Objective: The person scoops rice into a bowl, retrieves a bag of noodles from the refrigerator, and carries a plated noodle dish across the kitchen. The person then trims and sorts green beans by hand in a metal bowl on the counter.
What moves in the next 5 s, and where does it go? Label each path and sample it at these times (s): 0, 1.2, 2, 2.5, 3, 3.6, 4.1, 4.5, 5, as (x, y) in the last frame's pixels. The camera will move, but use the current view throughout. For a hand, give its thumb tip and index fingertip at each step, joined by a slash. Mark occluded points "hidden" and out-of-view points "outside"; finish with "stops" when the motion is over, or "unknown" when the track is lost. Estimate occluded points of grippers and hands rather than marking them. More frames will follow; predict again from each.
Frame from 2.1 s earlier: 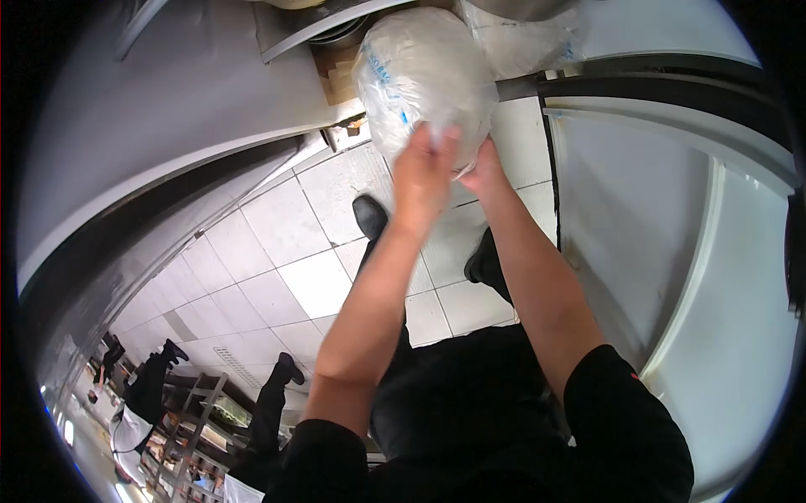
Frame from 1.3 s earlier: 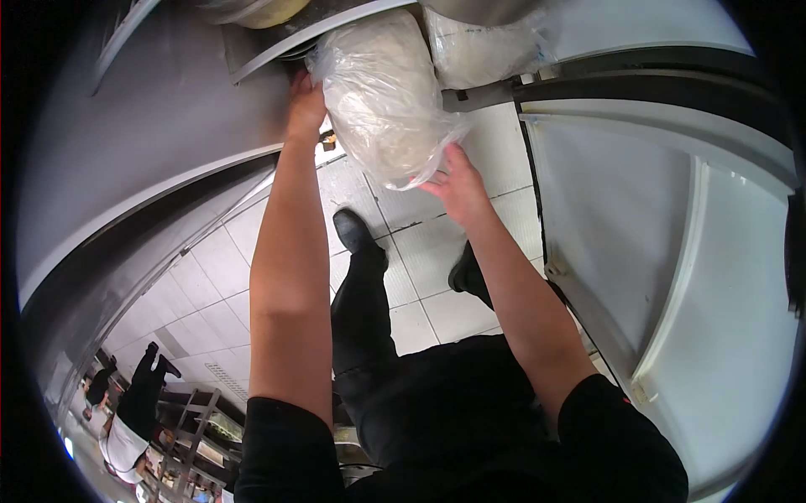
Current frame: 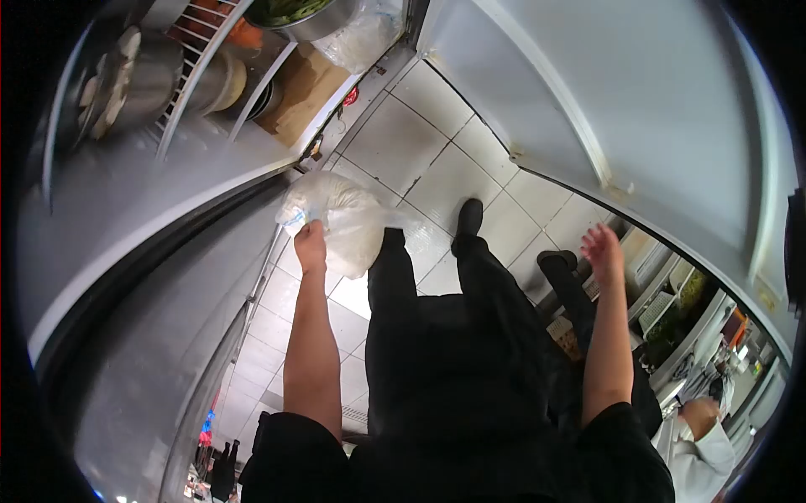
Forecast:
clear plastic bag of noodles: (338, 220) (388, 367) hidden hidden hidden (697, 120) (782, 312) (751, 342) (716, 356)
steel refrigerator door: (617, 119) outside (207, 24) (207, 24) hidden hidden hidden hidden hidden
left hand: (315, 219)/(321, 231) (394, 386)/(400, 386) (305, 301)/(304, 307) (474, 217)/(450, 223) (606, 165)/(588, 162) (705, 124)/(697, 114) unknown
right hand: (606, 224)/(595, 219) (438, 254)/(417, 236) (577, 255)/(572, 250) (575, 319)/(568, 318) (622, 320)/(617, 316) (662, 293)/(656, 289) (747, 309)/(741, 301) (735, 354)/(730, 343) (711, 365)/(704, 357)

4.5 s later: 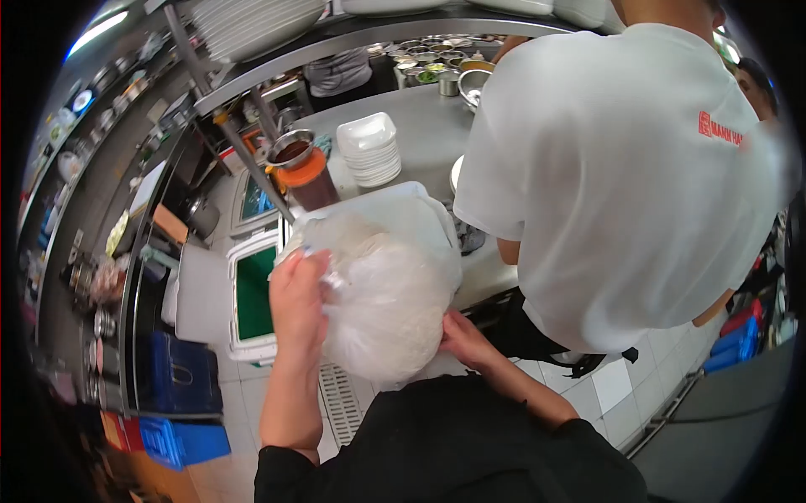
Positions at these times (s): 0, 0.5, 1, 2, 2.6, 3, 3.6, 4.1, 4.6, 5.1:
clear plastic bag of noodles: (375, 299) (420, 238) (423, 229) (416, 227) stops
left hand: (315, 252)/(319, 256) (401, 159)/(394, 173) (425, 174)/(416, 182) (323, 253)/(317, 247) stops
right hand: (443, 311)/(427, 305) (458, 258)/(453, 263) (455, 217)/(458, 200) (409, 212)/(415, 206) (413, 211)/(418, 209) stops

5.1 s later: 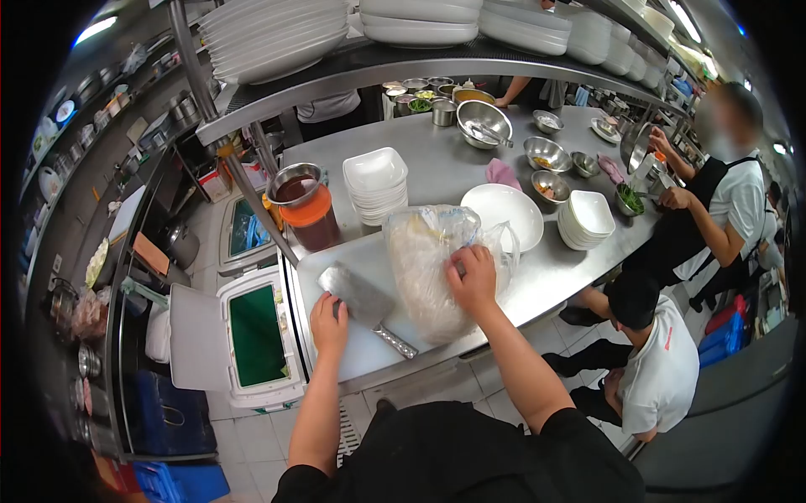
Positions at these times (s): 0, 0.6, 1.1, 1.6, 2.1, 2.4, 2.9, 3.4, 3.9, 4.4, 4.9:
left hand: (342, 303)/(336, 297) (346, 302)/(340, 297) (351, 303)/(345, 296) (352, 301)/(345, 295) (350, 298)/(345, 295) (352, 298)/(344, 295) (353, 299)/(345, 296) (327, 358)/(318, 350) outside (211, 463)/(214, 467) (183, 433)/(186, 440)
right hand: (452, 262)/(457, 259) (453, 262)/(459, 258) (459, 261)/(465, 259) (463, 261)/(468, 259) (466, 261)/(472, 258) (466, 261)/(472, 258) (467, 262)/(473, 260) (459, 263)/(463, 260) (393, 286)/(394, 271) (217, 303)/(223, 306) (150, 310)/(157, 301)

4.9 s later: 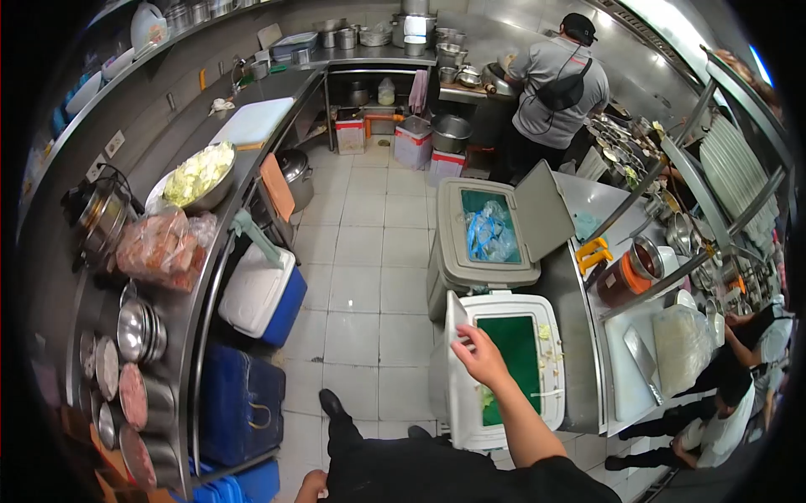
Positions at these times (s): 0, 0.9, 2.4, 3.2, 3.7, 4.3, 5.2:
white oval dish: hidden hidden (778, 222) (783, 221) (744, 313) (664, 235) (651, 227)
left hand: (330, 471)/(327, 477) (310, 343)/(308, 345) (780, 240)/(787, 222) unknown
right hand: (456, 342)/(461, 327) (457, 442)/(468, 438) outside (628, 472)/(627, 476) (631, 454)/(628, 456) (639, 462)/(636, 465) (645, 458)/(641, 462)

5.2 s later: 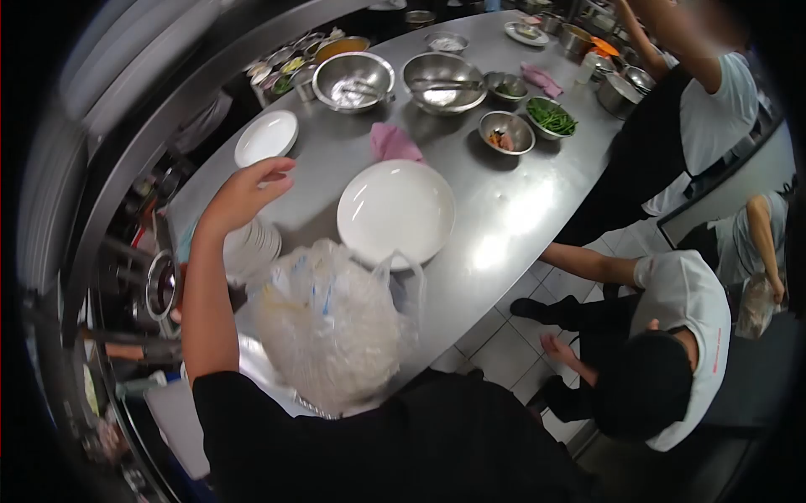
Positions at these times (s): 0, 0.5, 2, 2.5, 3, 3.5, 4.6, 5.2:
clear plastic bag of noodles: (330, 327) (330, 327) (330, 331) (336, 336) (446, 266) (518, 234) (499, 214) (499, 214)
left hand: (288, 184)/(290, 165) (255, 337)/(255, 327) (253, 322)/(280, 305) (261, 328)/(287, 304) (355, 232)/(383, 218) (489, 198)/(488, 204) (333, 148)/(337, 141) outside/(238, 12)
right hand: (515, 409)/(515, 412) (483, 344)/(473, 341) (388, 304)/(381, 309) (388, 312)/(372, 308) (515, 270)/(499, 254) (565, 233)/(551, 236) (572, 183)/(566, 184) (567, 119)/(562, 123)

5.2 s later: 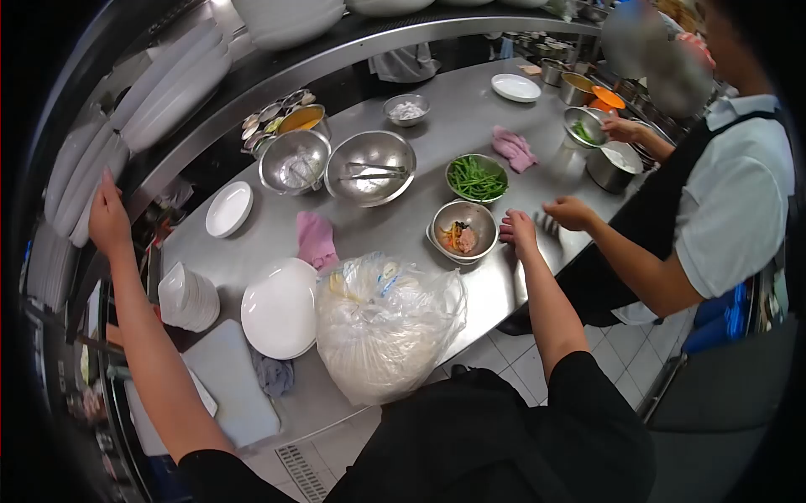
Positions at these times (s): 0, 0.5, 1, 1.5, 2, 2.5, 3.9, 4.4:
metal bowl of green beans: (476, 179) (476, 179) (476, 179) (476, 179) (457, 133) (255, 239) (237, 217) (237, 217)
left hand: (110, 170)/(117, 190) (115, 171)/(118, 182) (114, 170)/(117, 178) (114, 173)/(115, 178) (114, 172)/(114, 176) (114, 178)/(116, 189) (117, 176)/(116, 173) (117, 175)/(117, 183)
right hand: (510, 209)/(506, 211) (505, 217)/(500, 220) (504, 217)/(498, 220) (509, 191)/(502, 200) (489, 142)/(486, 137) (282, 216)/(284, 217) (490, 217)/(504, 217) (483, 232)/(484, 228)

